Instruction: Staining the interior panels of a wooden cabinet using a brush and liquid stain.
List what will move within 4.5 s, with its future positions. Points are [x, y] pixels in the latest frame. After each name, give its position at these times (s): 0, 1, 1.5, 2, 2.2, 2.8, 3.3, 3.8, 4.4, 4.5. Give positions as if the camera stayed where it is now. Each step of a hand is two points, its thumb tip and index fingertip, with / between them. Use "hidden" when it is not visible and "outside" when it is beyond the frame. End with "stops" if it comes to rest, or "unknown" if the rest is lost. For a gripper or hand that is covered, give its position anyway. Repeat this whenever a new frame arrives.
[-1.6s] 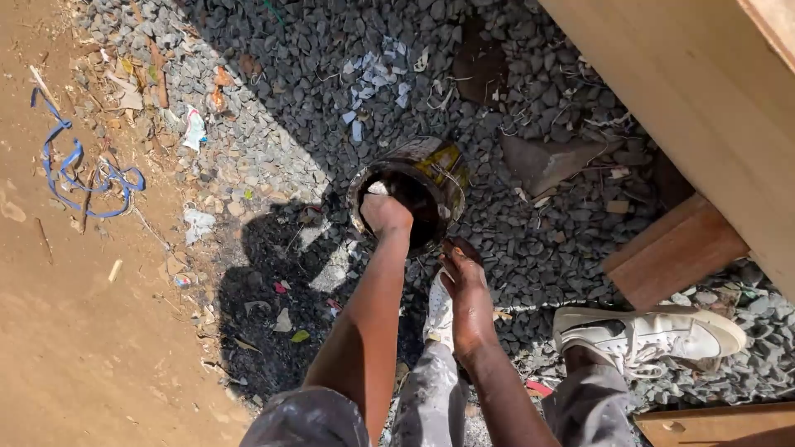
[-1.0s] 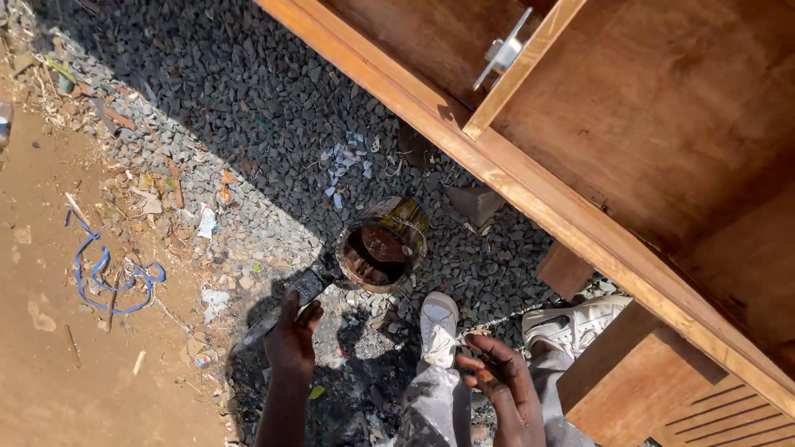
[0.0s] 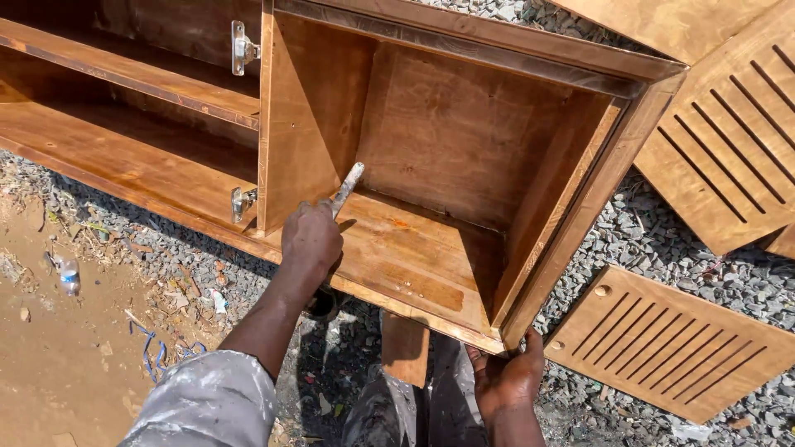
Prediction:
paintbrush with paint-crusted handle: [338, 201] [334, 211] [455, 251] [430, 215] [444, 216] [363, 197] [370, 258] [299, 304] [250, 357] [238, 357]
left hand: [319, 226]/[326, 214] [320, 232]/[322, 221] [471, 269]/[455, 267] [414, 236]/[416, 222] [452, 240]/[447, 237] [366, 217]/[360, 217] [381, 279]/[380, 280] [309, 296]/[307, 300] [261, 343]/[266, 344] [248, 350]/[252, 348]
right hand: [531, 328]/[505, 315] [522, 322]/[485, 310] [513, 309]/[483, 288] [512, 308]/[473, 287] [534, 326]/[495, 317] [493, 346]/[459, 332] [412, 356]/[403, 349] [327, 300]/[332, 298] [319, 323]/[317, 314] [306, 332]/[314, 315]

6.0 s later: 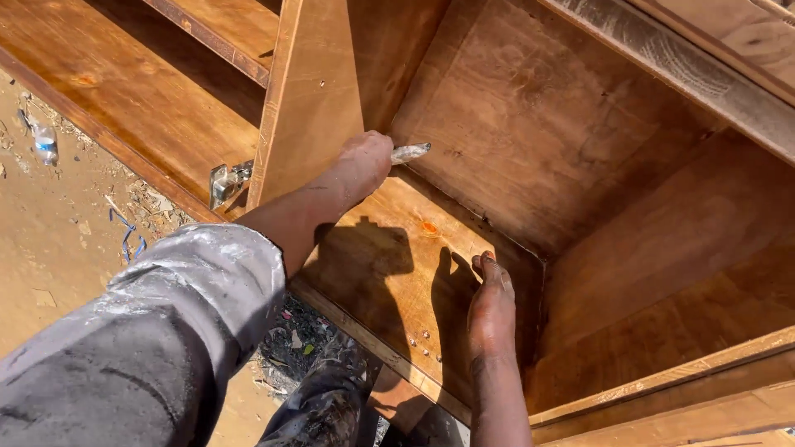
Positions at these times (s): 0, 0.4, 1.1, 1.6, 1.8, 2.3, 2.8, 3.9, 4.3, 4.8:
paintbrush with paint-crusted handle: [396, 156] [388, 147] [416, 143] [419, 141] [379, 169] [463, 242] [464, 238] [377, 246] [303, 193] [236, 220]
left hand: [368, 177]/[380, 166] [377, 185]/[380, 182] [389, 156]/[400, 146] [394, 167]/[404, 156] [356, 176]/[360, 172] [465, 278]/[458, 268] [451, 273]/[453, 264] [349, 270]/[344, 263] [287, 230]/[280, 220] [220, 255]/[221, 227]
right hand: [488, 264]/[472, 257] [538, 256]/[520, 249] [505, 245]/[482, 253] [541, 254]/[519, 245] [491, 255]/[476, 256] [539, 278]/[523, 282] [534, 278]/[521, 281] [514, 290]/[499, 300] [590, 313]/[548, 317] [518, 392]/[495, 355]

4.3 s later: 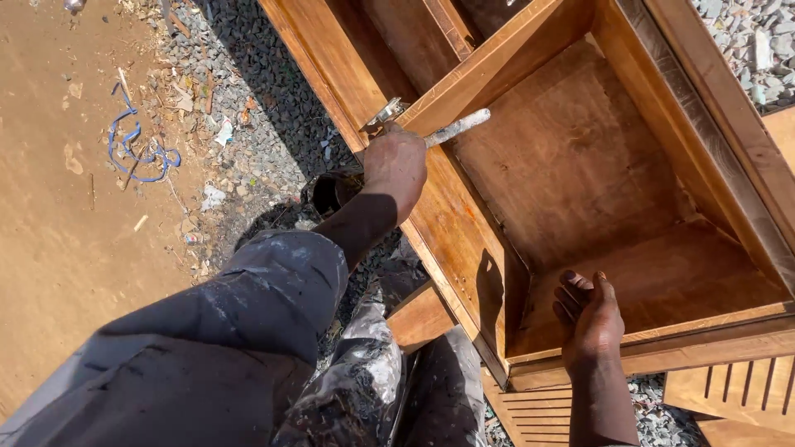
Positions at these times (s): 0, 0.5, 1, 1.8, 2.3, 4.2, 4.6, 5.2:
paintbrush with paint-crusted handle: [435, 138] [398, 133] [333, 205] [261, 214] [430, 209] [536, 302] [525, 289] [617, 310]
left hand: [409, 158]/[406, 149] [377, 152]/[378, 134] [344, 205]/[331, 223] [261, 209]/[270, 209] [438, 210]/[454, 209] [543, 325]/[529, 318] [521, 315]/[515, 316] [661, 326]/[654, 314]
right hand: [600, 277]/[569, 276] [574, 286]/[562, 266] [361, 207]/[362, 210] [349, 224]/[342, 227] [619, 330]/[628, 319] [727, 384]/[666, 371] [603, 397]/[628, 385] [715, 377]/[677, 330]

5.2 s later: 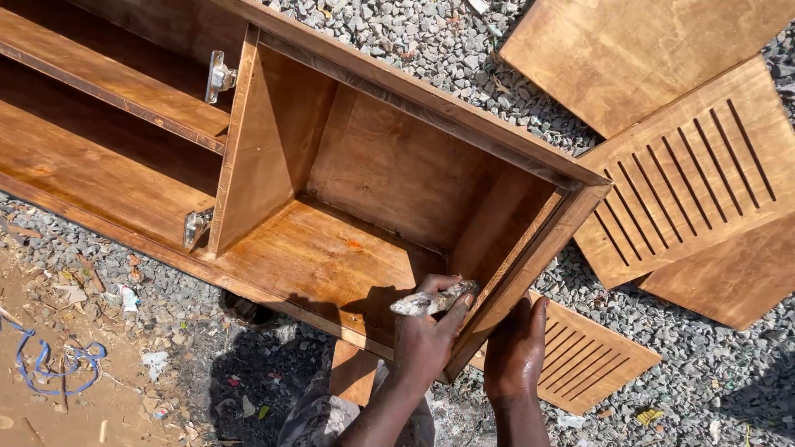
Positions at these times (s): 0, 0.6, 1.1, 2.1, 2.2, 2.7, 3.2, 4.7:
paintbrush with paint-crusted handle: [437, 299] [323, 354] [232, 320] [159, 355] [199, 337] [503, 216] [531, 228] [563, 207]
left hand: [472, 292]/[466, 283] [347, 349]/[344, 320] [243, 313]/[243, 313] [167, 359]/[171, 359] [207, 345]/[225, 315] [530, 224]/[528, 195] [543, 243]/[546, 221] [567, 219]/[567, 199]
right hand: [545, 298]/[509, 273] [474, 353]/[495, 323] [254, 335]/[262, 331] [363, 414]/[371, 374] [453, 402]/[474, 362] [571, 283]/[573, 225] [585, 271]/[586, 220] [585, 286]/[585, 232]

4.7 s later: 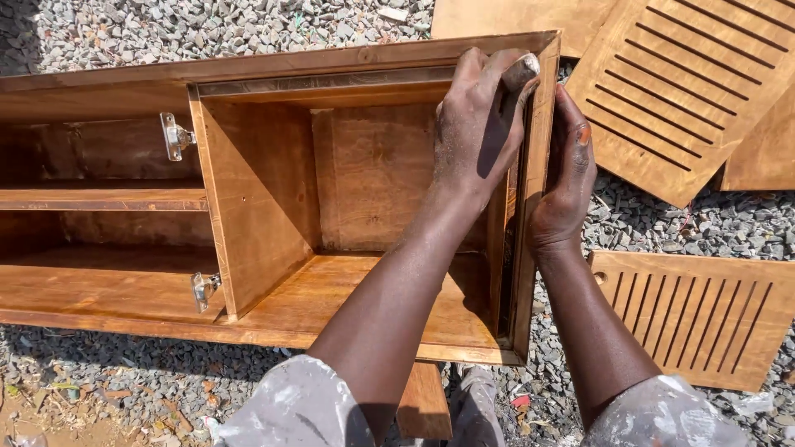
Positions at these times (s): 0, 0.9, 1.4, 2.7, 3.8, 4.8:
paintbrush with paint-crusted handle: [522, 75] [495, 112] outside [200, 264] [190, 103] [339, 109]
left hand: [531, 80]/[524, 66] [479, 112]/[477, 74] [283, 446]/[291, 445] [190, 257]/[198, 237] [199, 79]/[189, 81] [340, 71]/[336, 82]
right hand: [587, 130]/[560, 83] [539, 134]/[541, 91] [271, 422]/[279, 407] [227, 138]/[235, 93] outside/[297, 44] outside/[301, 34]

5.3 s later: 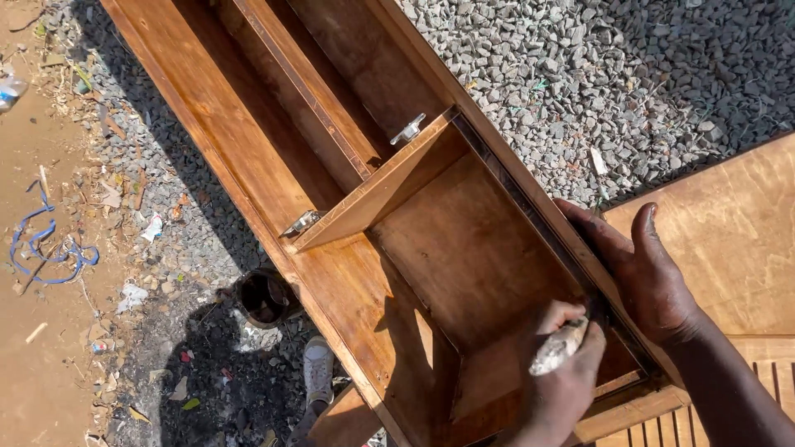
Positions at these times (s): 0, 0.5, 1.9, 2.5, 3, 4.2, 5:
paintbrush with paint-crusted handle: [565, 343] [514, 328] [163, 321] [230, 240] [419, 153] [396, 171] [344, 218]
left hand: [591, 306]/[581, 310] [525, 318]/[522, 310] [188, 316]/[187, 331] [257, 244]/[262, 218] [429, 156]/[427, 131] [402, 167]/[395, 147] [356, 214]/[341, 201]
right hand: [646, 199]/[553, 199] [572, 218]/[557, 211] [229, 324]/[228, 325] [354, 310]/[349, 286] [491, 176]/[501, 148] [488, 143]/[491, 130] [438, 182]/[443, 150]

